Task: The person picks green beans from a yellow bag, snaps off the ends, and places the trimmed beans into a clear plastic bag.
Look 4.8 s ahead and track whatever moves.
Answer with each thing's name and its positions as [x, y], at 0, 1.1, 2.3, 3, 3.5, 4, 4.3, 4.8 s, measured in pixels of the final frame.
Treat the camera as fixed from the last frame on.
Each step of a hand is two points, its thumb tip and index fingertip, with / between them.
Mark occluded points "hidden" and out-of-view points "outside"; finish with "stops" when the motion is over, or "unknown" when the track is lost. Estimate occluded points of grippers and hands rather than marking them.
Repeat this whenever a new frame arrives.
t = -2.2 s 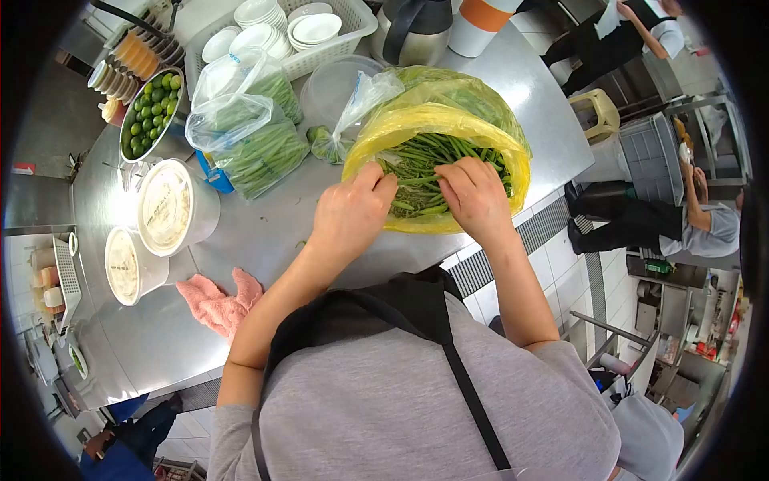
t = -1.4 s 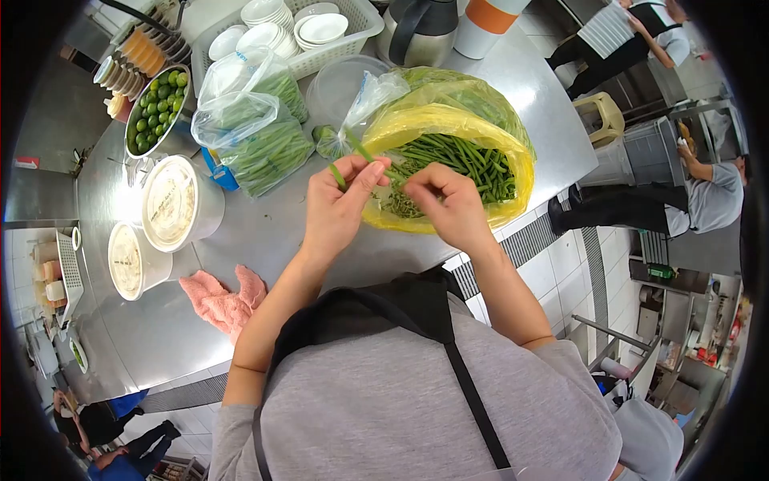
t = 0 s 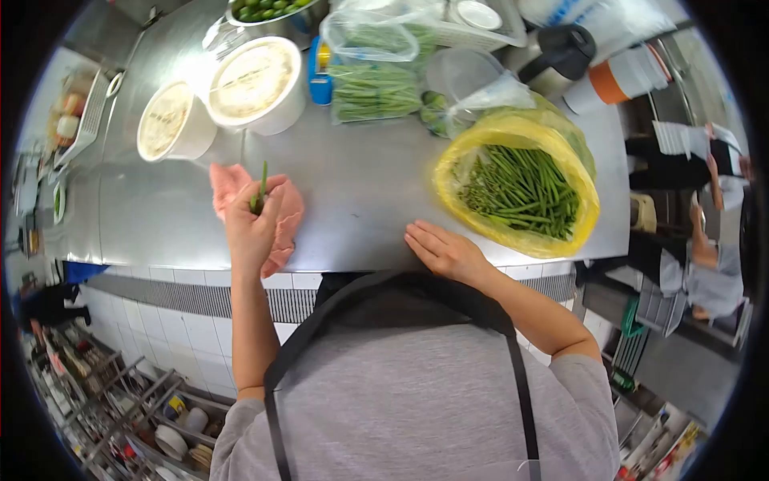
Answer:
bunch of green beans: [260, 195] [339, 201] [446, 210] [490, 184] [502, 183] [494, 149] [491, 151] [457, 153]
left hand: [279, 188]/[279, 178] [359, 214]/[357, 207] [432, 210]/[444, 205] [492, 188]/[500, 176] [499, 185]/[509, 172] [509, 143]/[509, 142] [505, 152]/[503, 154] [466, 122]/[477, 124]
right hand: [428, 253]/[414, 237] [477, 277]/[477, 268] [519, 206]/[526, 208] [509, 194]/[513, 189] [532, 196]/[537, 188] [514, 197]/[514, 190] [516, 201]/[519, 196] [486, 165]/[491, 163]

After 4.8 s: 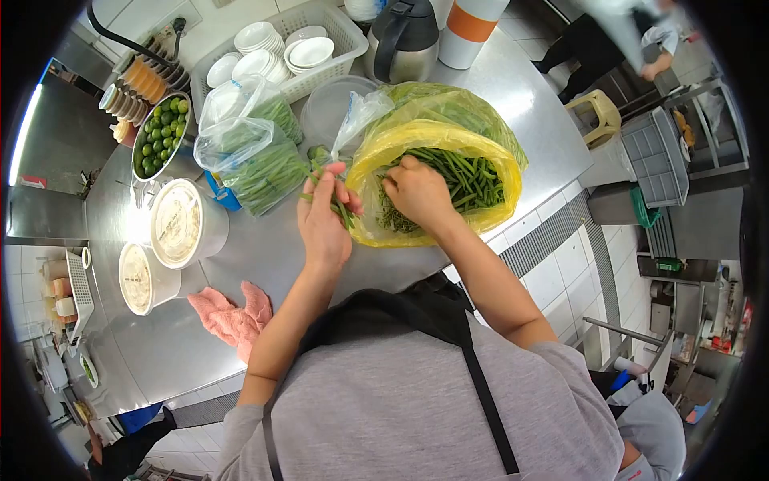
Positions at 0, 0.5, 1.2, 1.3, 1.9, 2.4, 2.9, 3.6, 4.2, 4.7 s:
bunch of green beans: [335, 202] [385, 191] [412, 204] [409, 202] [411, 223] [418, 214] [336, 163] [330, 167] [336, 183] [405, 209]
left hand: [326, 172]/[339, 165] [395, 189]/[392, 170] [394, 209]/[408, 193] [396, 214]/[413, 200] [405, 226]/[419, 210] [424, 207]/[424, 193] [358, 160]/[343, 162] [340, 159]/[334, 163] [364, 184]/[366, 172] [388, 210]/[406, 185]
right hand: [388, 182]/[392, 176] [411, 190]/[415, 184] [424, 211]/[424, 195] [427, 212]/[427, 196] [445, 227]/[450, 228] [462, 213]/[474, 209] [474, 186]/[474, 175] [409, 201]/[408, 202] [427, 220]/[420, 211] [446, 194]/[442, 184]

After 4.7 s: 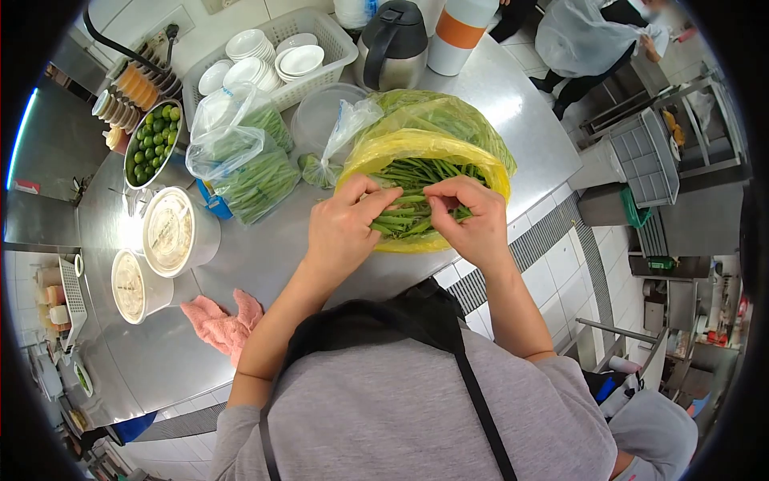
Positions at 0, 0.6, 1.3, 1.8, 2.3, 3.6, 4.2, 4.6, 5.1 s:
bunch of green beans: [394, 216] [395, 216] [313, 190] [294, 220] [284, 212] [408, 209] [374, 190] [344, 194] [347, 210]
left hand: [378, 217]/[395, 192] [372, 224]/[389, 198] [335, 181]/[347, 186] [312, 203]/[326, 203] [266, 173]/[289, 191] [409, 218]/[413, 202] [402, 198]/[404, 193] [354, 164]/[360, 157] [347, 187]/[364, 183]
right hand: [435, 200]/[431, 191] [424, 210]/[426, 210] [388, 221]/[383, 198] [384, 250]/[383, 244] [456, 206]/[451, 195] [433, 211]/[430, 195] [421, 205]/[421, 189] [392, 233]/[385, 231] [391, 257]/[392, 246]

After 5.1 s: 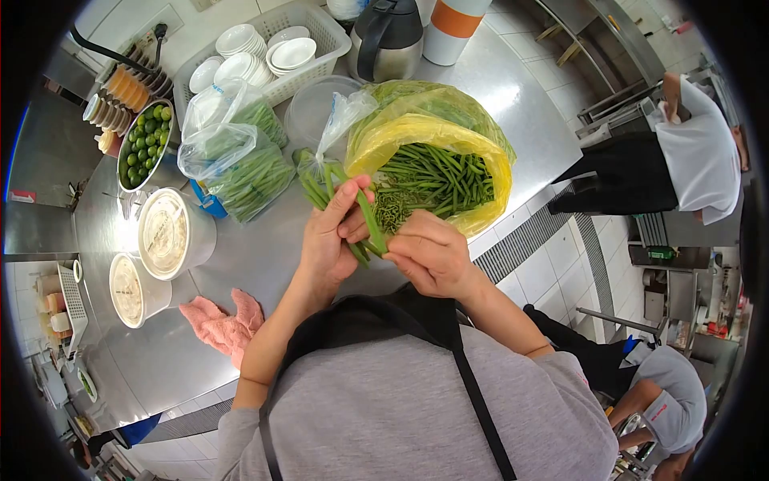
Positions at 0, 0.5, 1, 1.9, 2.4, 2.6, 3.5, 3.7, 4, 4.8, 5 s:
bunch of green beans: [342, 207] [355, 200] [389, 213] [320, 193] [323, 203] [327, 199] [367, 182] [371, 181] [391, 197] [300, 177] [306, 179]
left hand: [342, 183]/[360, 178] [367, 199]/[373, 195] [410, 213]/[406, 192] [343, 180]/[347, 181] [324, 181]/[337, 181] [346, 188]/[349, 183] [400, 184]/[401, 173] [397, 188]/[399, 176] [401, 205]/[397, 194] [303, 148]/[319, 138] [301, 146]/[317, 134]
right hand: [389, 254]/[390, 243] [452, 185]/[458, 178] [419, 201]/[421, 194] [402, 211]/[399, 198] [444, 191]/[444, 197] [425, 209]/[425, 208] [414, 205]/[411, 198] [433, 183]/[428, 169] [425, 192]/[426, 185] [390, 210]/[388, 200] [377, 234]/[378, 223]

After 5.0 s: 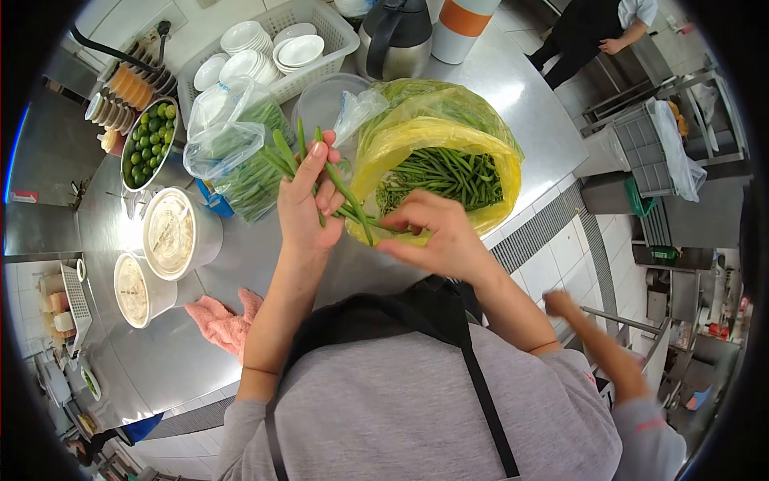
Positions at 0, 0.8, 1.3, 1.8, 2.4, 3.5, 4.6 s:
bunch of green beans: [317, 180] [336, 197] [300, 192] [306, 193] [299, 189] [226, 183] hidden
clear plastic bag of trimmed beans: [239, 168] [239, 168] [239, 168] [239, 168] [239, 168] [242, 185] [247, 157]
left hand: [312, 147]/[328, 134] [322, 159]/[336, 150] [270, 153]/[280, 139] [291, 160]/[308, 159] [310, 197]/[302, 185] [205, 205]/[204, 156] [421, 172]/[426, 140]
right hand: [389, 236]/[389, 225] [435, 241]/[434, 240] [453, 193]/[454, 185] [439, 204]/[433, 195] [301, 227]/[299, 211] [264, 172]/[263, 169] [447, 170]/[456, 134]

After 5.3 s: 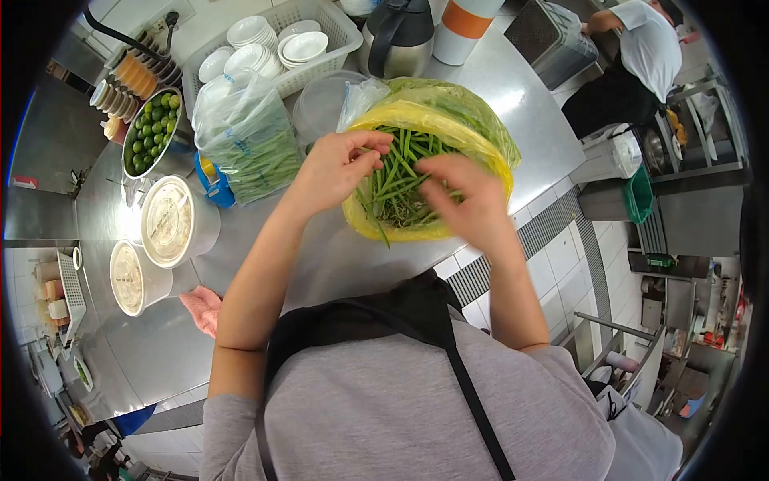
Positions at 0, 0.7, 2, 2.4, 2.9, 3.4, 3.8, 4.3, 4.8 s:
small bunch of green beans: hidden [425, 181] [353, 171] [366, 197] [320, 196] [353, 180] [333, 179] [321, 193] [405, 218]
left hand: [375, 156]/[387, 138] [419, 195]/[416, 179] [332, 162]/[361, 160] [343, 192]/[375, 188] [349, 198]/[356, 186] [358, 174]/[365, 170] [329, 165]/[347, 163] [299, 155]/[319, 148] [420, 211]/[424, 190]
right hand: [428, 189]/[424, 169] [451, 190]/[443, 175] [396, 201]/[386, 196] [416, 208]/[422, 205] [397, 245]/[410, 239] [432, 196]/[432, 186] [407, 201]/[407, 195] [448, 179]/[454, 162] [434, 212]/[436, 199]

